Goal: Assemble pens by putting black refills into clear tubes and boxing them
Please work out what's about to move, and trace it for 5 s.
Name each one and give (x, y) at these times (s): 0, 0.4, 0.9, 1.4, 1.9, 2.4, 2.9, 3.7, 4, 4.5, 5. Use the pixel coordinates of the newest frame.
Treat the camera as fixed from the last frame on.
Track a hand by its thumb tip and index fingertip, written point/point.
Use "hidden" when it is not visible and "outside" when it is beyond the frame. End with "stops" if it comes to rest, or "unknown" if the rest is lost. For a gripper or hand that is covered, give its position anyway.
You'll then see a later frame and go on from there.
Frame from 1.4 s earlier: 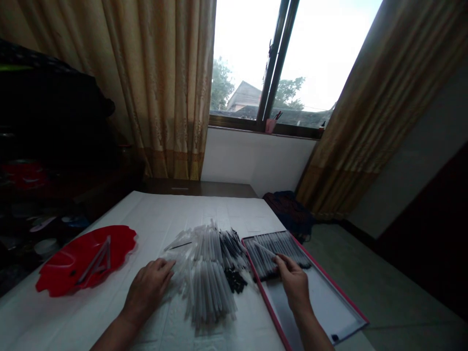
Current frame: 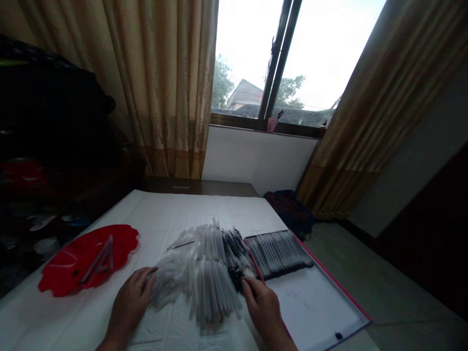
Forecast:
clear pen tube: hidden hidden hidden (263, 254) (249, 267) (214, 290) (198, 289) (210, 295) (201, 293) (189, 282) (191, 287)
black pen refill: hidden hidden hidden hidden hidden hidden hidden hidden (230, 282) (241, 249) hidden
left hand: (154, 275)/(157, 270) (153, 276)/(157, 270) (154, 276)/(156, 270) (153, 276)/(156, 269) (169, 281)/(172, 265) (192, 304)/(194, 311) (187, 300)/(186, 311) (192, 305)/(193, 307) (188, 302)/(189, 302) (181, 296)/(181, 293) (184, 298)/(184, 293)
right hand: (246, 280)/(239, 278) (272, 276)/(266, 265) (270, 275)/(263, 264) (273, 263)/(267, 257) (273, 278)/(270, 276) (241, 286)/(238, 290) (240, 282)/(239, 286) (233, 285)/(229, 284) (250, 271)/(247, 274) (251, 254)/(250, 254) (239, 268)/(235, 272)

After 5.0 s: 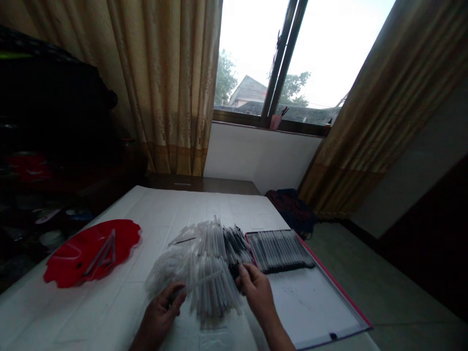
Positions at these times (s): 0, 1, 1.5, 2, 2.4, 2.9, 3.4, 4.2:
clear pen tube: (192, 283) (203, 295) (222, 295) (269, 272) (261, 281) (253, 278) hidden hidden
pile of clear pen tubes: (197, 269) (197, 269) (197, 269) (197, 269) (197, 269) (197, 269) (197, 268) (188, 263)
left hand: (184, 293)/(185, 288) (187, 293)/(178, 317) (205, 312)/(204, 322) (186, 295)/(183, 323) (179, 284)/(188, 273) (174, 287)/(184, 274) (184, 303)/(188, 287) (197, 294)/(203, 272)
right hand: (240, 265)/(235, 269) (226, 284)/(221, 289) (227, 280)/(221, 293) (270, 268)/(261, 274) (259, 280)/(251, 287) (245, 276)/(245, 283) (224, 258)/(222, 256) (216, 283)/(212, 274)

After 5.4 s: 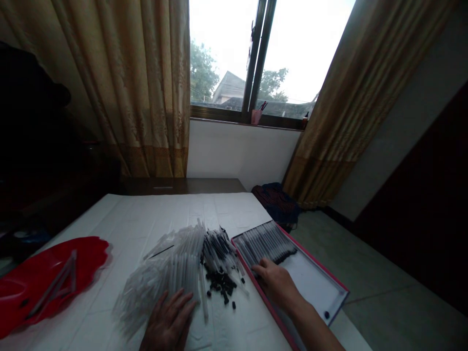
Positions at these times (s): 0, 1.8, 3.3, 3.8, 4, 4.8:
clear pen tube: (247, 256) (201, 309) (202, 308) (203, 308) (202, 309) (195, 308)
right hand: (263, 277)/(251, 270) (214, 297)/(213, 300) (224, 298)/(222, 291) (227, 296)/(225, 289) (226, 296)/(226, 289) (229, 295)/(229, 287)

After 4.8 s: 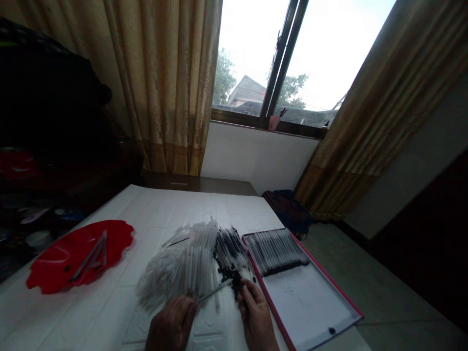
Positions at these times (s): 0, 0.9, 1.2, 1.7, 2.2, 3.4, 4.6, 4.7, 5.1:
clear pen tube: (210, 294) (216, 297) (202, 289) (203, 282) (218, 300) hidden hidden hidden hidden
black pen refill: hidden hidden (256, 271) (240, 247) hidden hidden hidden hidden hidden
left hand: (194, 309)/(195, 312) (198, 311)/(198, 312) (188, 301)/(189, 295) (188, 301)/(190, 293) (202, 317)/(203, 308) (160, 275)/(166, 268) (159, 277)/(160, 266) stops
right hand: (242, 289)/(240, 282) (242, 284)/(238, 284) (275, 269)/(273, 272) (248, 252)/(249, 254) (225, 289)/(215, 297) (221, 276)/(225, 291) (259, 279)/(253, 277) (257, 271)/(251, 267) (249, 250)/(248, 252)

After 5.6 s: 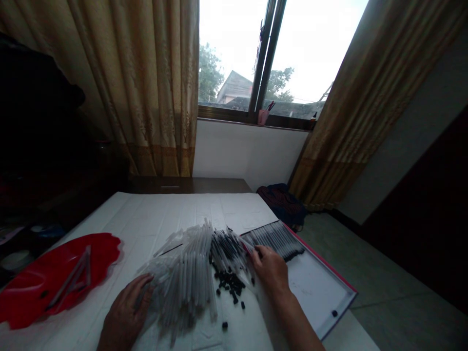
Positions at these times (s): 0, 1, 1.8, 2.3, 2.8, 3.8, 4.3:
clear pen tube: hidden (200, 299) (191, 306) (201, 300) (202, 305) (204, 306) (207, 312)
black pen refill: (246, 247) (247, 260) (247, 259) (247, 281) (244, 283) (208, 302) hidden
left hand: (151, 291)/(151, 278) (190, 319)/(194, 303) (182, 303)/(187, 301) (193, 316)/(197, 304) (195, 323)/(198, 307) (196, 325)/(200, 311) (199, 326)/(201, 313)
right hand: (256, 250)/(254, 249) (251, 274)/(247, 265) (256, 265)/(252, 262) (272, 270)/(269, 269) (276, 270)/(272, 268) (248, 300)/(244, 292) (245, 303)/(240, 300)

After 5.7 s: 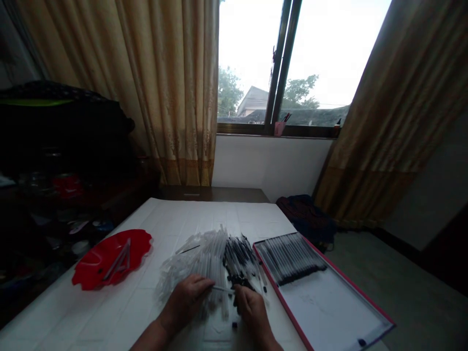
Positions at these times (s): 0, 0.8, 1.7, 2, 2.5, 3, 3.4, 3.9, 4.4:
clear pen tube: (217, 288) (220, 289) (220, 290) (220, 290) (221, 290) (221, 289) (221, 289) (227, 285) (229, 286)
right hand: (238, 285)/(234, 308) (240, 289)/(237, 287) (239, 291)/(236, 286) (239, 288)/(237, 300) (240, 291)/(236, 287) (241, 287)/(237, 294) (240, 288)/(237, 297) (251, 282)/(248, 283) (252, 283)/(251, 286)

